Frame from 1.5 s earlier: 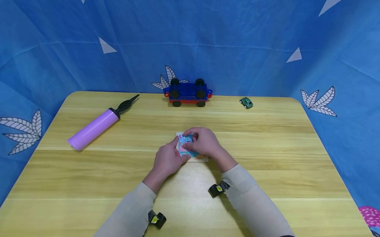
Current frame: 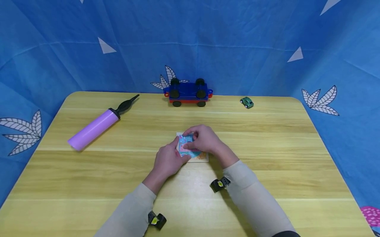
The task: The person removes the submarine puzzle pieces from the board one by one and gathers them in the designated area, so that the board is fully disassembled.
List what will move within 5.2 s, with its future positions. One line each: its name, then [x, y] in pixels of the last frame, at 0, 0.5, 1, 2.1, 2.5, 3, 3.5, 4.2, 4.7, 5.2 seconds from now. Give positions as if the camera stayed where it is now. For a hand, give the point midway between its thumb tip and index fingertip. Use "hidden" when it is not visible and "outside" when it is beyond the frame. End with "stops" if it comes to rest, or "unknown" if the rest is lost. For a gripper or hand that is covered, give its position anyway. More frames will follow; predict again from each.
blue puzzle corner piece with purple mark: [183, 139] [183, 139] [183, 139] [183, 139] [183, 139] [183, 139] [185, 140] [200, 143] [215, 142] [224, 138]
right hand: [184, 141] [186, 141] [186, 140] [188, 140] [187, 140] [187, 141] [187, 141] [203, 143] [218, 142] [227, 138]

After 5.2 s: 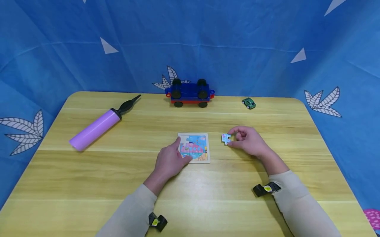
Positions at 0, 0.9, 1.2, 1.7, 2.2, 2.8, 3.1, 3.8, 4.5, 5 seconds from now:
right hand: [229, 139] [229, 137] [229, 137] [229, 137] [228, 137] [212, 138] [201, 139] [190, 142] stops

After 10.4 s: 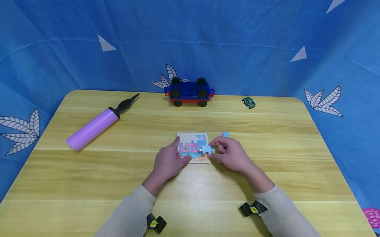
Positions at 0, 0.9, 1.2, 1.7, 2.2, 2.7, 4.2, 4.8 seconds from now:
light blue puzzle edge piece with two tabs: [207, 149] [234, 150] [238, 145] [238, 137] stops
right hand: [210, 150] [237, 151] [240, 146] [241, 138] [241, 137] [241, 136] [214, 143] [199, 144]

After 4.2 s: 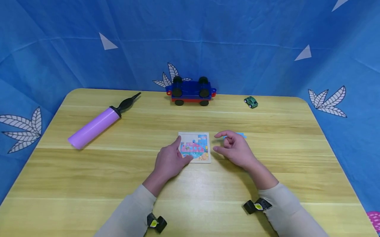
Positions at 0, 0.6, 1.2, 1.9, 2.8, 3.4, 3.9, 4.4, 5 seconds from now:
blue puzzle corner piece with pink spot: [202, 138] [202, 138] [202, 140] [203, 140] [202, 141] [201, 144] [201, 146] [208, 154] [228, 156]
right hand: [216, 143] [201, 144] [200, 144] [200, 145] [202, 142] [201, 145] [202, 147] [209, 155] [230, 157]

